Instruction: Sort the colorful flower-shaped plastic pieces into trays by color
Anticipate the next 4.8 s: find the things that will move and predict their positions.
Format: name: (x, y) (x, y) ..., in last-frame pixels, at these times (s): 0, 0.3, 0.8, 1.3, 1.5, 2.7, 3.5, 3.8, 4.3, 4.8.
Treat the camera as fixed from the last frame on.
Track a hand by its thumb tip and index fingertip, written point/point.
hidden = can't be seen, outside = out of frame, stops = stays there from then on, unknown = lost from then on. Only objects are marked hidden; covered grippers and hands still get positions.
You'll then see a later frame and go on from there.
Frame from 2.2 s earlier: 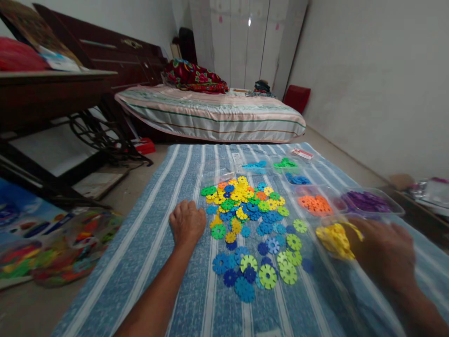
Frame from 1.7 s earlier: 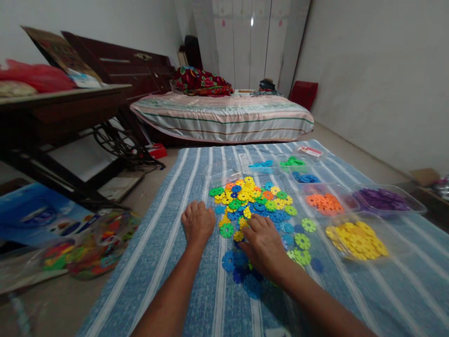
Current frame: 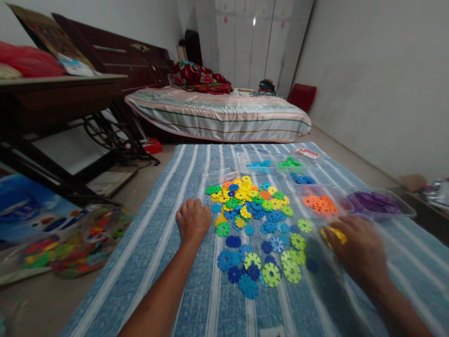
yellow flower-shaped piece: (240, 222) (240, 222) (238, 221) (313, 227) (354, 230) hidden hidden hidden hidden hidden
right hand: (325, 230)/(326, 229) (249, 231)/(247, 229) (238, 227)/(237, 229) (290, 226)/(287, 230) (338, 221)/(337, 224) (226, 236)/(228, 237) (248, 211)/(251, 216) (235, 231)/(237, 221) (237, 229)/(238, 232) (267, 182)/(269, 190)

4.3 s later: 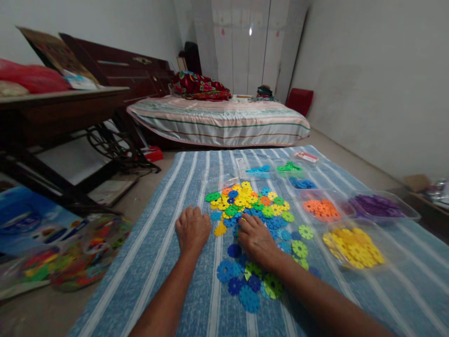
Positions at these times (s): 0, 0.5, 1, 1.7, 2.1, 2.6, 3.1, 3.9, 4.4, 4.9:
right hand: (238, 238)/(239, 240) (267, 188)/(269, 196) (249, 216)/(253, 222) (233, 239)/(237, 236) (249, 241)/(249, 235) (249, 245)/(249, 240) (258, 237)/(256, 244) (257, 218)/(260, 226) (256, 197)/(259, 205) unknown

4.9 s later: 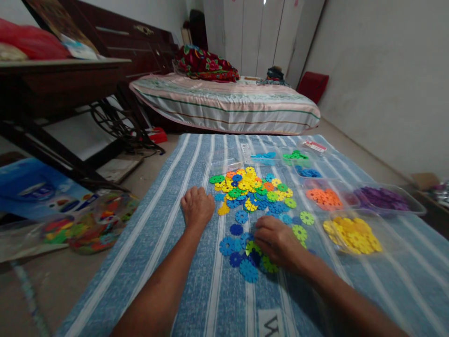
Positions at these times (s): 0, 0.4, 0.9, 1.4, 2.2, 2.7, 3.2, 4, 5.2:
large blue flower-shaped piece: (248, 271) (248, 271) (248, 271) (248, 271) (248, 271) (248, 271) (246, 272) (244, 237) hidden

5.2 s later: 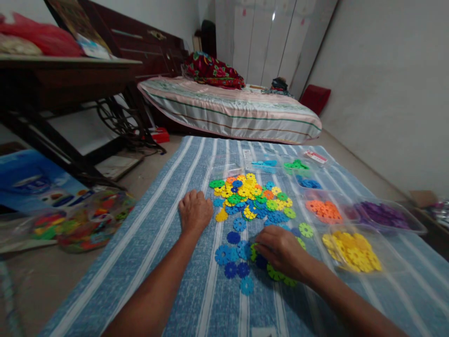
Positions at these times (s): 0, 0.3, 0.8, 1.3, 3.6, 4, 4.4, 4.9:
small light blue flower-shaped piece: (247, 286) (247, 286) (245, 287) (256, 212) hidden hidden hidden hidden
left hand: (207, 200)/(203, 198) (207, 200)/(203, 197) (208, 200)/(204, 197) (206, 200)/(203, 198) (197, 196)/(193, 191) (202, 192)/(197, 188) (207, 196)/(201, 192) (207, 203)/(201, 197)
right hand: (256, 246)/(259, 252) (255, 265)/(258, 271) (244, 294)/(244, 283) (259, 213)/(260, 220) unknown

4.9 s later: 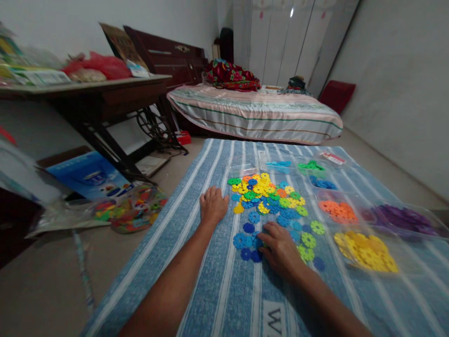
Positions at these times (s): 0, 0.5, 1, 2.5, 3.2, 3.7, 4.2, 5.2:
large blue flower-shaped piece: (255, 241) (262, 232) (276, 168) hidden hidden hidden hidden hidden
large blue flower-shaped piece: hidden hidden (257, 235) (257, 235) (258, 231) (266, 216) hidden hidden
large blue flower-shaped piece: (240, 242) (240, 242) (240, 242) (240, 242) (240, 242) (240, 242) (240, 242) (260, 227)
right hand: (263, 247)/(256, 239) (267, 230)/(265, 234) (277, 169)/(275, 172) (275, 162)/(273, 162) (257, 237)/(258, 230) (271, 217)/(269, 221) (277, 206)/(275, 209) (264, 224)/(264, 227)

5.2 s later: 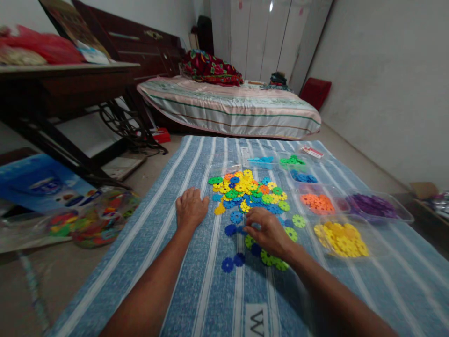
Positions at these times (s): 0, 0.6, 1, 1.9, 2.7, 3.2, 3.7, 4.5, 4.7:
right hand: (246, 226)/(246, 229) (271, 227)/(271, 226) (264, 240)/(261, 239) (273, 239)/(271, 236) (279, 227)/(280, 228) (275, 232)/(276, 234) (274, 191)/(276, 200) (276, 222)/(279, 221) (275, 223)/(277, 221)

